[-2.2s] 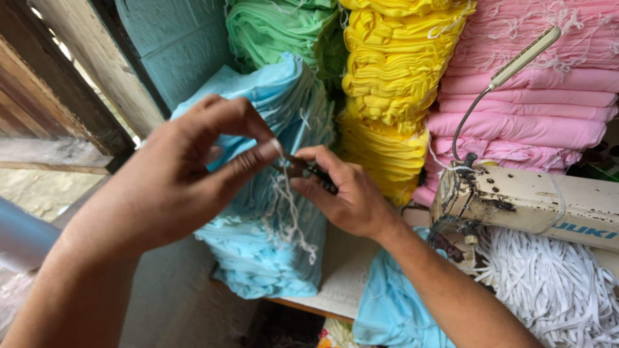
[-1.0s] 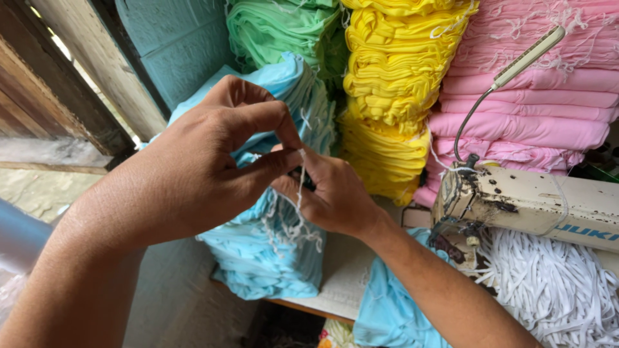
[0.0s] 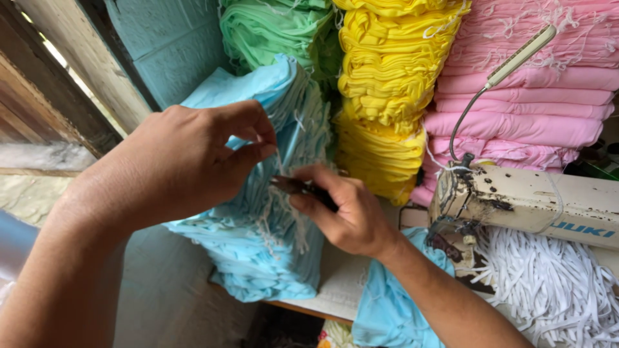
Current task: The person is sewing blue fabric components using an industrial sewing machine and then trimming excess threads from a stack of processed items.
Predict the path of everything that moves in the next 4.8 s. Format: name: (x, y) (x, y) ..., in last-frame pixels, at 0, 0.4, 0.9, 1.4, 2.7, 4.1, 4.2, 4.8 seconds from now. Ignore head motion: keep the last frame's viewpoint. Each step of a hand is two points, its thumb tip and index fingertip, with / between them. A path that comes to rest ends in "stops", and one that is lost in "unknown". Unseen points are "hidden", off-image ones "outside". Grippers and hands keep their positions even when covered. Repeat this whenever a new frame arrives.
dark metal thread snips: (304, 189) (300, 171) (335, 181) (319, 170) (336, 155) (352, 123) (348, 127) (351, 135)
left hand: (257, 151)/(262, 143) (272, 157)/(273, 147) (266, 164)/(268, 165) (290, 145)/(288, 137) (278, 134)/(271, 133) (314, 94)/(317, 92) (311, 88)/(311, 89) (345, 109)/(352, 111)
right hand: (296, 198)/(294, 178) (285, 178)/(286, 158) (327, 189)/(324, 182) (300, 175)/(303, 156) (329, 170)/(325, 158) (343, 134)/(341, 127) (339, 132)/(337, 125) (333, 132)/(327, 127)

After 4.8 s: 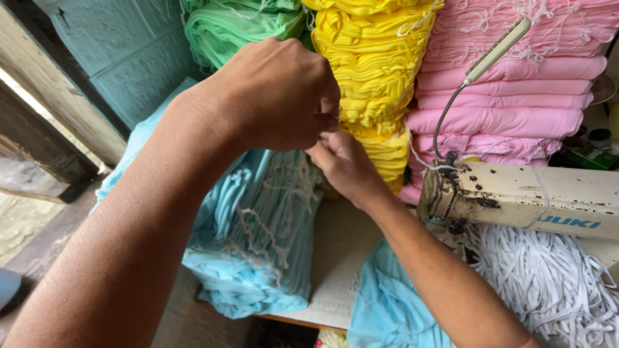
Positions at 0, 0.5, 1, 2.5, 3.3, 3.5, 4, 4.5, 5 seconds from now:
dark metal thread snips: (323, 146) (327, 152) (316, 129) (335, 143) (334, 152) (323, 146) (323, 150) (311, 139) (325, 164)
left hand: (310, 124)/(317, 125) (258, 117)/(260, 103) (274, 84)/(284, 82) (292, 126)/(291, 125) (284, 103)/(282, 101) (296, 112)/(286, 104) (309, 109)/(299, 104) (318, 108)/(312, 106) (287, 121)/(287, 120)
right hand: (304, 144)/(298, 139) (319, 158)/(318, 162) (309, 137)/(311, 135) (330, 148)/(327, 151) (329, 155)/(327, 157) (322, 153)/(319, 154) (324, 157)/(320, 155) (304, 144)/(297, 139) (324, 169)/(318, 167)

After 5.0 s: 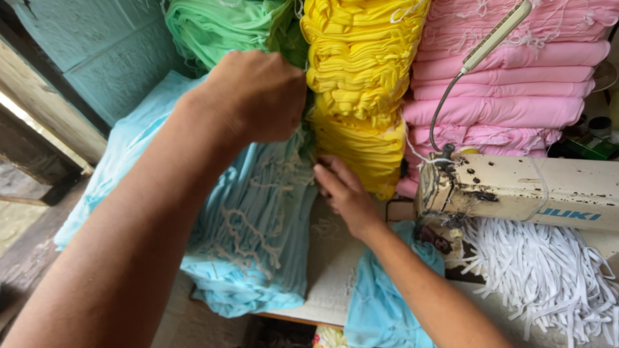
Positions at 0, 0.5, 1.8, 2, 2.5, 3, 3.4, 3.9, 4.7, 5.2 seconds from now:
dark metal thread snips: (320, 162) (305, 142) (309, 173) (307, 180) (293, 169) (309, 179) (311, 183) (303, 197) (286, 189) (285, 194)
small wisp of white thread ends: hidden hidden hidden hidden hidden hidden hidden hidden (276, 139) (292, 154)
left hand: (278, 117)/(278, 115) (288, 126)/(281, 123) (280, 172)/(273, 147) (269, 141)/(267, 141) (278, 149)/(266, 143) (244, 159)/(240, 159) (278, 160)/(262, 155) (309, 164)/(288, 159) (284, 110)/(281, 110) (318, 126)/(310, 109)
right hand: (319, 168)/(313, 166) (300, 151)/(297, 153) (307, 184)/(304, 177) (304, 188)/(301, 182) (283, 174)/(277, 165) (310, 185)/(303, 185) (306, 195)/(301, 187) (294, 206)/(291, 195) (274, 199)/(275, 184) (271, 205)/(270, 193)

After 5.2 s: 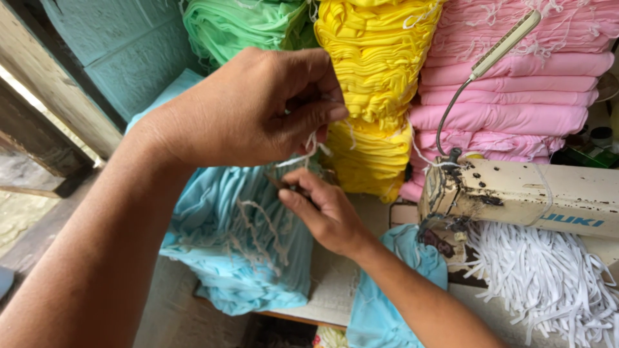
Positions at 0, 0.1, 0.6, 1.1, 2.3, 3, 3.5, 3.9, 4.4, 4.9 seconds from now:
dark metal thread snips: (296, 189) (305, 195) (322, 186) (316, 194) (274, 221) (307, 222) (351, 181) (277, 213) (311, 228) (300, 173)
small wisp of white thread ends: (311, 147) (334, 147) (313, 336) hidden hidden hidden hidden hidden hidden hidden
tangled bunch of white thread ends: hidden hidden hidden hidden hidden hidden hidden (241, 203) (277, 237) (162, 196)
left hand: (337, 122)/(329, 105) (348, 111)/(334, 99) (269, 273)/(315, 234) (245, 171)/(239, 162) (133, 204)/(127, 195) (166, 240)/(169, 223) outside (162, 233)/(189, 203) (224, 201)/(229, 185) (133, 189)/(147, 161)
right hand: (283, 200)/(281, 188) (290, 204)/(290, 191) (319, 193)/(310, 186) (311, 205)/(304, 191) (241, 237)/(259, 224) (280, 232)/(284, 220) (314, 184)/(342, 194) (253, 224)/(269, 218) (273, 245)/(289, 247) (276, 184)/(279, 164)

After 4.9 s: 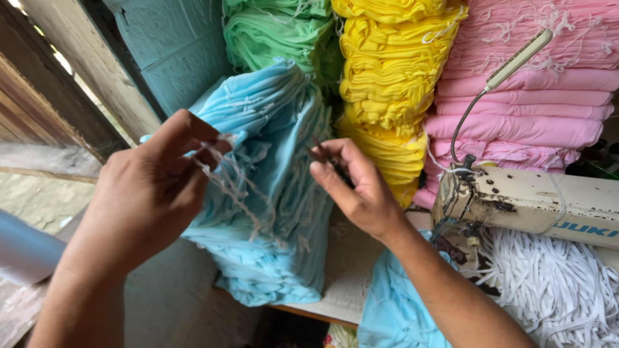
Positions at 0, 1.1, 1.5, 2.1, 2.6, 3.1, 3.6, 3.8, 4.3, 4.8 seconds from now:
dark metal thread snips: (334, 166) (293, 164) (311, 176) (234, 122) (263, 185) (269, 182) (309, 195) (300, 200) (305, 202) (340, 175)
tangled bunch of white thread ends: (222, 174) (238, 191) (244, 225) (191, 223) (176, 175) (171, 191) (262, 335) (296, 336) hidden hidden
left hand: (202, 166)/(214, 144) (230, 186)/(234, 175) (238, 227)/(241, 216) (198, 203)/(202, 201) (178, 153)/(186, 155) (188, 182)/(191, 191) (253, 325)/(265, 329) (276, 335)/(299, 335) outside/(324, 345) (269, 246)/(275, 228)
right hand: (312, 174)/(315, 158) (275, 172)/(282, 157) (292, 189)/(298, 162) (226, 143)/(237, 116) (249, 200)/(257, 175) (255, 193)/(262, 178) (297, 206)/(303, 185) (290, 212)/(295, 188) (293, 211)/(299, 192) (309, 178)/(307, 153)

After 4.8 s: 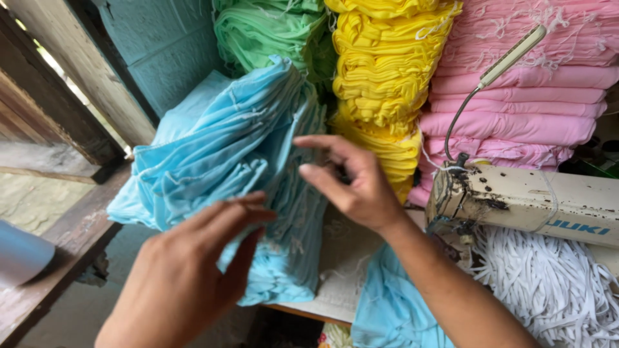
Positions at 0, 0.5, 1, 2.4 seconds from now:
dark metal thread snips: (336, 170) (303, 178) (288, 153) (302, 163)
left hand: (262, 245)/(268, 226) (244, 178)/(241, 148) (228, 149)/(225, 143) (244, 182)/(270, 151)
right hand: (303, 173)/(301, 148) (281, 187)/(277, 179) (277, 167)/(279, 145) (296, 169)/(283, 155)

